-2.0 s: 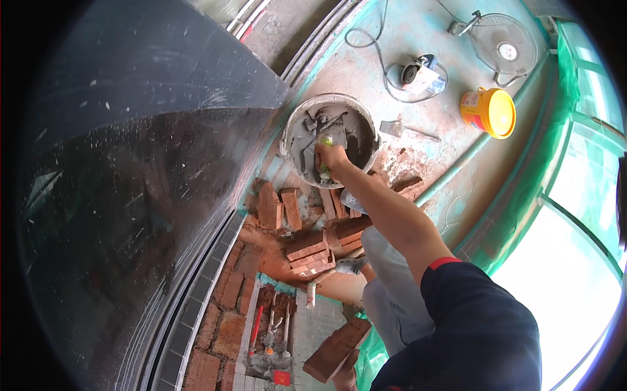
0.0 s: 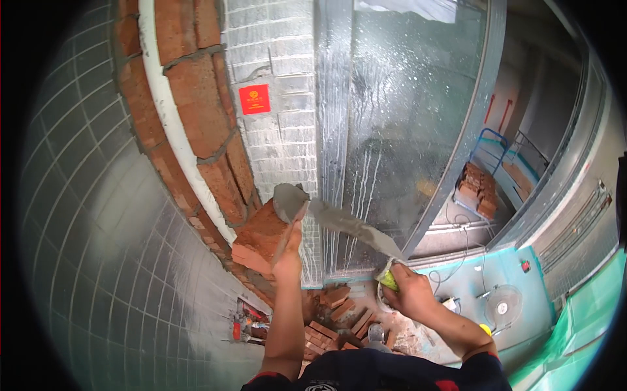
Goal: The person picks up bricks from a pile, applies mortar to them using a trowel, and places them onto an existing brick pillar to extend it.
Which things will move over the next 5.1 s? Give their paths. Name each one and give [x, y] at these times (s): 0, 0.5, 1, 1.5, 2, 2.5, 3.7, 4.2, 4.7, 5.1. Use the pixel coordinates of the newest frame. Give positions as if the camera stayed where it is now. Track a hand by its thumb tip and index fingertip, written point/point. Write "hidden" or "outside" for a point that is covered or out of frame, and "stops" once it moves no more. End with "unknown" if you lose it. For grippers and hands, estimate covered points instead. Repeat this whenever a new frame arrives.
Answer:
trowel with yellow-green handle: [370, 238] [340, 241] [377, 232] [347, 250] [353, 224] [370, 215] [340, 225] [336, 234] [310, 247] [352, 230]
red clay brick: [266, 235] [289, 216] [268, 225] [258, 236] [254, 269] [260, 268] [284, 269] [290, 270] [251, 262] [247, 251]
left hand: [297, 227]/[294, 220] [315, 211]/[309, 201] [299, 224]/[282, 207] [283, 237]/[253, 215] [281, 273]/[257, 251] [282, 278]/[262, 260] [294, 280]/[288, 265] [300, 280]/[294, 265] [292, 257]/[283, 244] [263, 255]/[252, 238]
right hand: [385, 288]/[392, 275] [335, 298]/[351, 286] [378, 294]/[383, 279] [364, 291]/[367, 276] [398, 263]/[391, 244] [400, 265]/[399, 247] [391, 264]/[379, 244] [383, 276]/[374, 256] [314, 299]/[318, 281] [323, 282]/[334, 266]

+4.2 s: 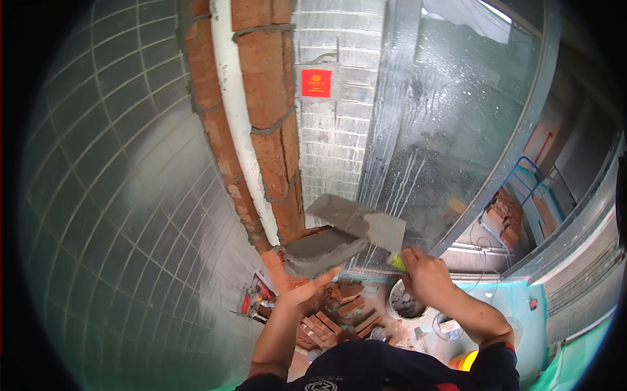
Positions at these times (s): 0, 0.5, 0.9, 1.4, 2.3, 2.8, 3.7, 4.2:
trowel with yellow-green handle: [372, 227] [341, 236] [385, 228] [394, 192] [403, 141] [409, 142] [382, 131] [404, 174]
red clay brick: [318, 254] [287, 238] [285, 226] [302, 200] [348, 111] [387, 146] outside outside
left hand: [328, 266]/[323, 250] [328, 240]/[321, 226] [301, 233]/[292, 214] [323, 219]/[309, 183] [379, 115]/[345, 101] [400, 104]/[364, 89] outside unknown
right hand: [408, 276]/[404, 255] [334, 287]/[342, 270] [347, 272]/[360, 259] [336, 229]/[354, 216] [367, 169]/[367, 164] [379, 170]/[368, 161] [359, 182]/[354, 163] [374, 205]/[371, 195]

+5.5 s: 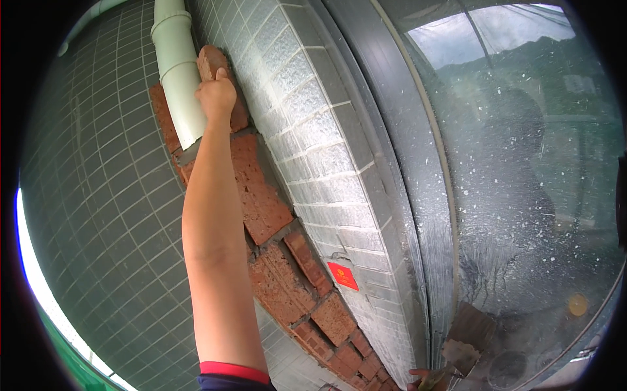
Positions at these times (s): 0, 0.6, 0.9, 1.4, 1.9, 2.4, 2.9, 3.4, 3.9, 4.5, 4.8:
trowel with yellow-green handle: [463, 347] [458, 344] [456, 343] [354, 210] [266, 129] [267, 133] [261, 129] [260, 143] [254, 141] [227, 72] [193, 66]
left hand: [222, 68]/[206, 87] [221, 67]/[212, 86] [225, 75]/[209, 87] [222, 84]/[219, 91] [228, 106]/[214, 91] [222, 105]/[216, 84] [225, 103]/[215, 61] [218, 101]/[215, 64] [220, 101]/[217, 63] [216, 98]/[219, 79] [209, 107]/[226, 83]
right hand: [411, 386]/[414, 372] [408, 384]/[410, 374] [405, 385]/[406, 377] [334, 304]/[350, 283] [254, 188]/[274, 195] [254, 192]/[272, 196] [251, 189]/[265, 193] [279, 204]/[295, 186] [294, 193]/[308, 178] [265, 136]/[286, 111] [229, 107]/[250, 88]

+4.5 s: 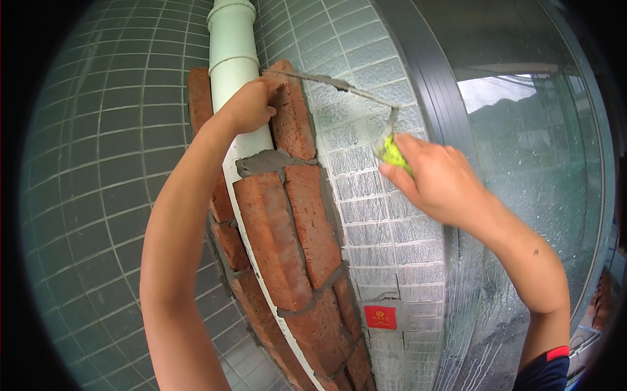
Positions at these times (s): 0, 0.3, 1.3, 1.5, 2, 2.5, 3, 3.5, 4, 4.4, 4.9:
trowel with yellow-green handle: [358, 92] [313, 65] [330, 77] [335, 93] [360, 168] [426, 268] [346, 200] [391, 315] outside outside hidden
red clay brick: [291, 110] [290, 112] [290, 112] [291, 113] [290, 111] [291, 107] [305, 110] hidden hidden hidden hidden
left hand: [268, 114]/[276, 95] [262, 120]/[283, 103] [268, 122]/[288, 96] [271, 121]/[291, 96] [270, 119]/[289, 94] [254, 102]/[272, 81] [250, 374]/[244, 350] outside unknown
right hand: [390, 168]/[405, 152] [347, 127]/[363, 118] [333, 126]/[357, 134] [345, 145]/[370, 153] [374, 237]/[397, 238] [432, 346]/[429, 340] [359, 268]/[372, 254] [413, 359]/[418, 345] outside outside unknown

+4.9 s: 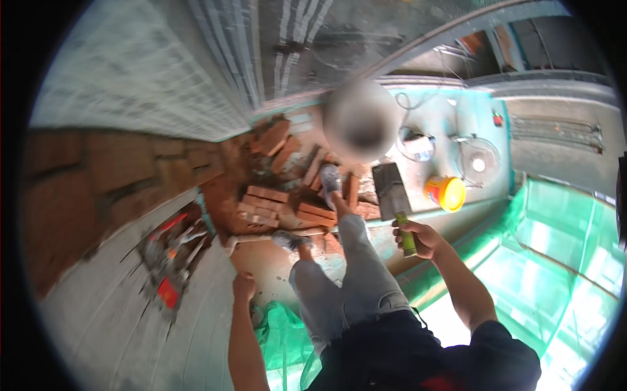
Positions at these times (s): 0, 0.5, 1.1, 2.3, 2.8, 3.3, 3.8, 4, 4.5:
trowel with yellow-green handle: [393, 199] [375, 136] [372, 133] [354, 217] [277, 234] [346, 295] outside [277, 366] outside
red clay brick: [267, 194] [267, 194] [268, 194] [276, 266] [281, 384] outside outside outside outside
left hand: [251, 277]/[250, 276] [262, 224]/[259, 216] [279, 212]/[269, 191] [239, 250]/[271, 231] [203, 372]/[259, 329] unknown
right hand: [402, 225]/[396, 225] [379, 138]/[383, 139] [393, 136]/[386, 130] [370, 273]/[366, 266] [330, 291]/[345, 279] [396, 313]/[411, 297] outside [317, 371]/[330, 366] outside

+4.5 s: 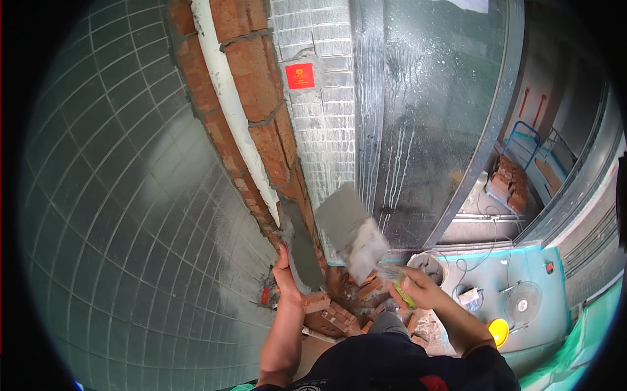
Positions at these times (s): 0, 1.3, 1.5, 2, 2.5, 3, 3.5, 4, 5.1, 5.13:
trowel with yellow-green handle: [359, 240] [347, 242] [338, 239] [333, 283] [340, 225] [338, 284] [355, 268] [352, 273] [360, 227] [364, 223]
red clay brick: [302, 256] [320, 306] [330, 308] [328, 324] [336, 297] [312, 259] [286, 248] [280, 251] [311, 256] [311, 254]
left hand: [279, 245]/[304, 243] [303, 276]/[320, 272] [316, 280]/[335, 277] [325, 274]/[344, 262] [319, 280]/[337, 278] [293, 249]/[306, 239] [264, 241]/[281, 231] [262, 249]/[273, 236] [316, 235]/[333, 236] [317, 233]/[334, 234]
right hand: [396, 285]/[388, 279] [386, 226]/[423, 217] [373, 229]/[406, 211] [376, 271]/[394, 245] [380, 220]/[399, 226] [384, 295]/[367, 313] [413, 289]/[397, 307] [404, 295]/[393, 308] [396, 235]/[388, 252] [399, 232]/[391, 249]

